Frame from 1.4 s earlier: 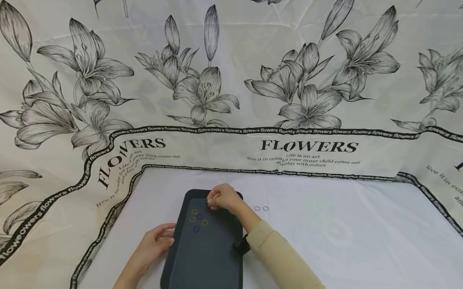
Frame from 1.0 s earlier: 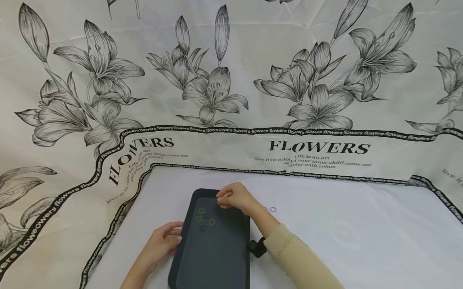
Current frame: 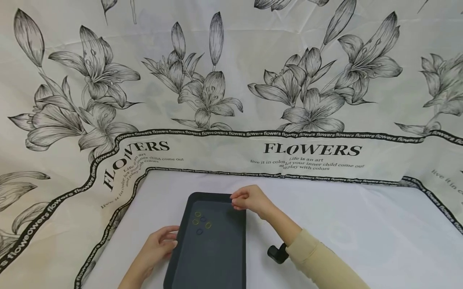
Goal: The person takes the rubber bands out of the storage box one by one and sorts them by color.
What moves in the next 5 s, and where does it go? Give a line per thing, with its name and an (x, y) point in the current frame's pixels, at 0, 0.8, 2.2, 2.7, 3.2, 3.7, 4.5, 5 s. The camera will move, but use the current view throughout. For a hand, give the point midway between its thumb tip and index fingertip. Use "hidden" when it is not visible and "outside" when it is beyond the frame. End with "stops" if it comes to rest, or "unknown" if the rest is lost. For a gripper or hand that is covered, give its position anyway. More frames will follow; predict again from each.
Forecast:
blue rubber band: (231, 200) (261, 210) (276, 211) stops
right hand: (241, 200) (269, 208) (283, 209) (282, 209) (282, 210) (280, 205) (237, 193) (221, 200)

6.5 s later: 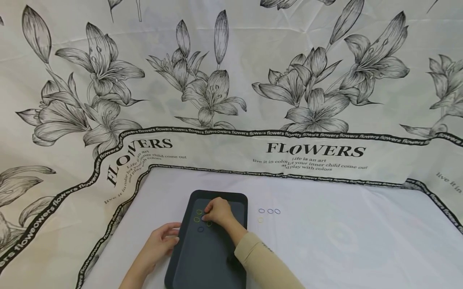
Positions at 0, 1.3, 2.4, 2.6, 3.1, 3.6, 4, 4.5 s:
blue rubber band: (203, 218) (206, 213) (210, 209) (211, 207) (217, 205) (231, 204) (243, 204) (263, 205)
right hand: (212, 215) (214, 209) (217, 203) (218, 203) (224, 201) (238, 201) (251, 201) (271, 201)

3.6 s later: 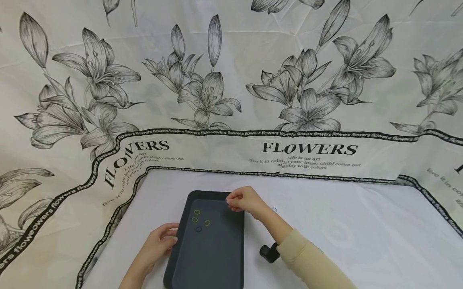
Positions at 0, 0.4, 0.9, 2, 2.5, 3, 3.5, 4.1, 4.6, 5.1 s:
blue rubber band: (227, 203) (239, 203) (259, 203) (280, 209) stops
right hand: (234, 200) (247, 200) (267, 200) (287, 209) (287, 208) (287, 208) (282, 200) (265, 186) (245, 186) (226, 197)

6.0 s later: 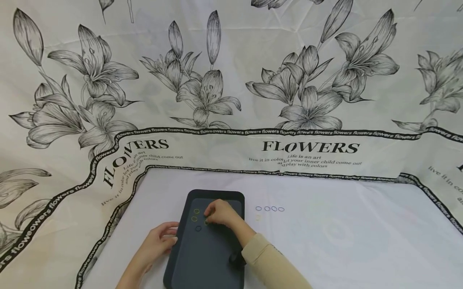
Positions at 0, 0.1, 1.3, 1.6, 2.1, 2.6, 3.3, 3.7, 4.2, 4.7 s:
yellow rubber band: (206, 222) (207, 222) (208, 218) (208, 213) (213, 206) (236, 202) (259, 208) (266, 214) (266, 217) (266, 218)
right hand: (213, 219) (214, 220) (219, 219) (218, 212) (220, 205) (244, 201) (267, 207) (272, 213) stops

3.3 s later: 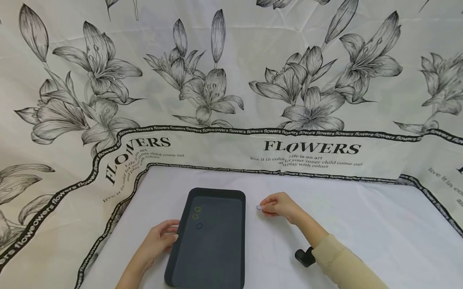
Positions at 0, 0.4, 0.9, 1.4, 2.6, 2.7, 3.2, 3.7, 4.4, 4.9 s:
yellow rubber band: (260, 207) (267, 213) (266, 216) stops
right hand: (268, 206) (273, 212) (272, 215) (272, 215) (262, 195) (259, 195) (243, 193) (227, 194) (212, 204) (210, 207)

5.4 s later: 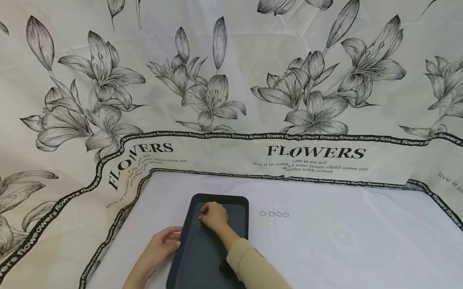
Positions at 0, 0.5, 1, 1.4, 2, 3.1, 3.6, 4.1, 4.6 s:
yellow rubber band: (200, 217) (200, 217) (200, 216) (206, 212) (212, 208) (217, 203) (227, 203) (239, 206) (255, 211)
right hand: (208, 213) (209, 215) (209, 215) (215, 213) (221, 208) (226, 203) (236, 203) (248, 205) (263, 209)

